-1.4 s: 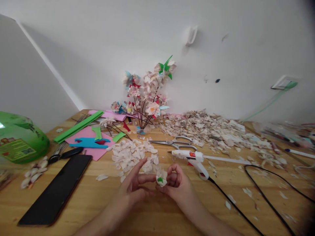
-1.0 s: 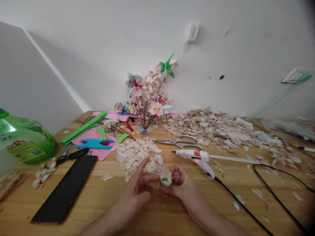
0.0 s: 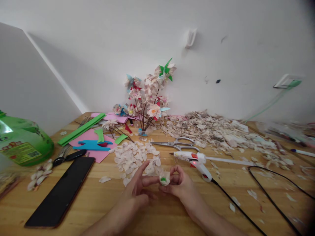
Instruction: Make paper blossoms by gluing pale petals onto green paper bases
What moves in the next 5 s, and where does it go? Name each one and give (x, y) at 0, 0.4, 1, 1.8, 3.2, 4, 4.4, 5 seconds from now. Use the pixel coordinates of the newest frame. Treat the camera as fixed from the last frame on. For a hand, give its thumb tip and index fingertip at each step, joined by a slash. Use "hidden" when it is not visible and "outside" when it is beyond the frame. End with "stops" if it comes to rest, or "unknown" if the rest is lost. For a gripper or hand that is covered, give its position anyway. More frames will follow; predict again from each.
pale paper blossom with green base: (164, 178) (167, 175) (155, 193) stops
pale petal: hidden hidden hidden hidden (156, 176) (157, 178) (147, 168) (146, 167)
left hand: (151, 201)/(148, 161) (143, 178)/(142, 156) unknown
right hand: (159, 187)/(171, 175) (167, 176)/(177, 169) (170, 196)/(159, 180) (180, 187)/(175, 172) (162, 181)/(168, 172) (161, 181)/(162, 176) (198, 182)/(198, 184) (188, 166)/(186, 164)

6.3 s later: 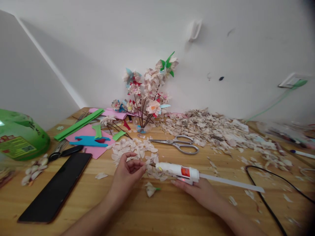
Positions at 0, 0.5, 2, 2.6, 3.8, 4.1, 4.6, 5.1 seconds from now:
pale paper blossom with green base: (151, 190) (151, 190) (151, 190) (151, 190) (167, 177) (166, 176) (159, 180) (158, 181)
white hot glue gun: (183, 172) (183, 173) (187, 163) (187, 157) stops
pale petal: (148, 167) (148, 168) (148, 165) (144, 164) (149, 172) (153, 181) stops
left hand: (148, 165)/(135, 156) (148, 165)/(135, 155) (146, 163)/(134, 155) (144, 161)/(130, 153) (147, 170)/(137, 160) (152, 179)/(143, 167) (150, 182)/(143, 171) (150, 182)/(143, 170)
right hand: (174, 180)/(168, 173) (173, 183)/(167, 175) (180, 169)/(175, 163) (190, 175)/(200, 171) (162, 186)/(170, 172) (160, 187)/(167, 171) (155, 192)/(163, 174) (154, 191)/(164, 174)

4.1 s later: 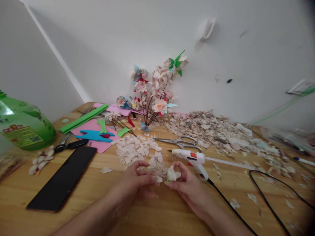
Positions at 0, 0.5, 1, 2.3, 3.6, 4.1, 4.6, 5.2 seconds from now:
pale paper blossom with green base: (172, 174) (166, 178) (164, 179) (162, 171) (162, 184) (161, 177) (164, 179) (158, 186)
left hand: (159, 177)/(148, 164) (156, 179)/(148, 168) (156, 179)/(148, 168) (165, 182)/(149, 158) (162, 191)/(154, 163) (160, 183)/(149, 159) (140, 164)/(137, 144) (131, 151)/(128, 139)
right hand: (166, 185)/(173, 170) (161, 189)/(168, 172) (160, 188)/(169, 173) (160, 183)/(170, 169) (161, 188)/(171, 176) (160, 191)/(168, 173) (173, 182)/(171, 173) (170, 193)/(163, 173)

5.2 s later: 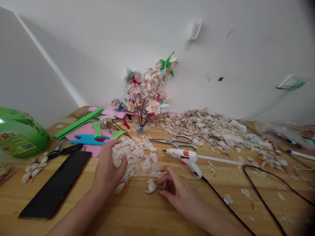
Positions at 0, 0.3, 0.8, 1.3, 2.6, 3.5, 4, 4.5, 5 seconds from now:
white hot glue gun: (186, 156) (186, 156) (186, 156) (185, 156) (186, 155) (188, 167) (186, 171) stops
left hand: (124, 154)/(121, 141) (127, 160)/(130, 147) (130, 163)/(134, 149) (143, 157)/(148, 145) (151, 158)/(142, 149) (150, 160)/(142, 150) (147, 159)/(138, 145) (149, 162)/(137, 143) (150, 163)/(136, 146)
right hand: (164, 193)/(157, 173) (169, 197)/(162, 171) (204, 181)/(206, 179) (183, 168)/(182, 161) (181, 163)/(181, 163) (177, 176)/(174, 171) (177, 179)/(178, 177) (175, 178)/(182, 183) (176, 179)/(176, 179)

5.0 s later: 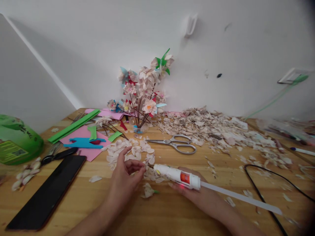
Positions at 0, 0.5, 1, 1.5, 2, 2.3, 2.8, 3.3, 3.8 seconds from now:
white hot glue gun: (183, 177) (182, 177) (182, 176) (182, 176) (182, 177) (182, 177) (182, 178) (187, 161) (186, 158)
left hand: (146, 167)/(132, 148) (146, 166)/(132, 149) (146, 166)/(133, 149) (146, 167)/(133, 149) (145, 166)/(132, 149) (146, 167)/(133, 150) (145, 166)/(133, 149) (144, 164)/(132, 149) (141, 160)/(130, 150)
right hand: (173, 183)/(173, 183) (173, 182)/(174, 185) (171, 182)/(173, 184) (173, 183)/(175, 186) (173, 184)/(175, 186) (172, 182)/(177, 186) (172, 184)/(176, 186) (179, 167)/(176, 161) (179, 164)/(181, 161)

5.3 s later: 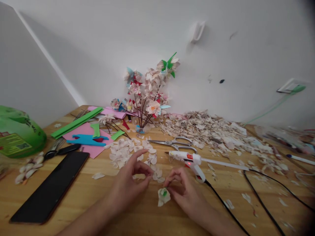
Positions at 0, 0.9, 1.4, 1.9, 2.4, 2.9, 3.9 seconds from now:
pale paper blossom with green base: (163, 196) (164, 202) (164, 202) (166, 188) (168, 183) (169, 181) (158, 192)
left hand: (150, 176)/(147, 152) (153, 196)/(174, 183) (154, 197)/(178, 180) (151, 193)/(154, 156) (153, 201)/(156, 158) (151, 203)/(156, 158) (107, 137)/(120, 134)
right hand: (170, 187)/(169, 181) (177, 191)/(169, 182) (176, 192)/(168, 184) (163, 191)/(172, 174) (164, 196)/(171, 176) (165, 198)/(171, 178) (171, 191)/(166, 185)

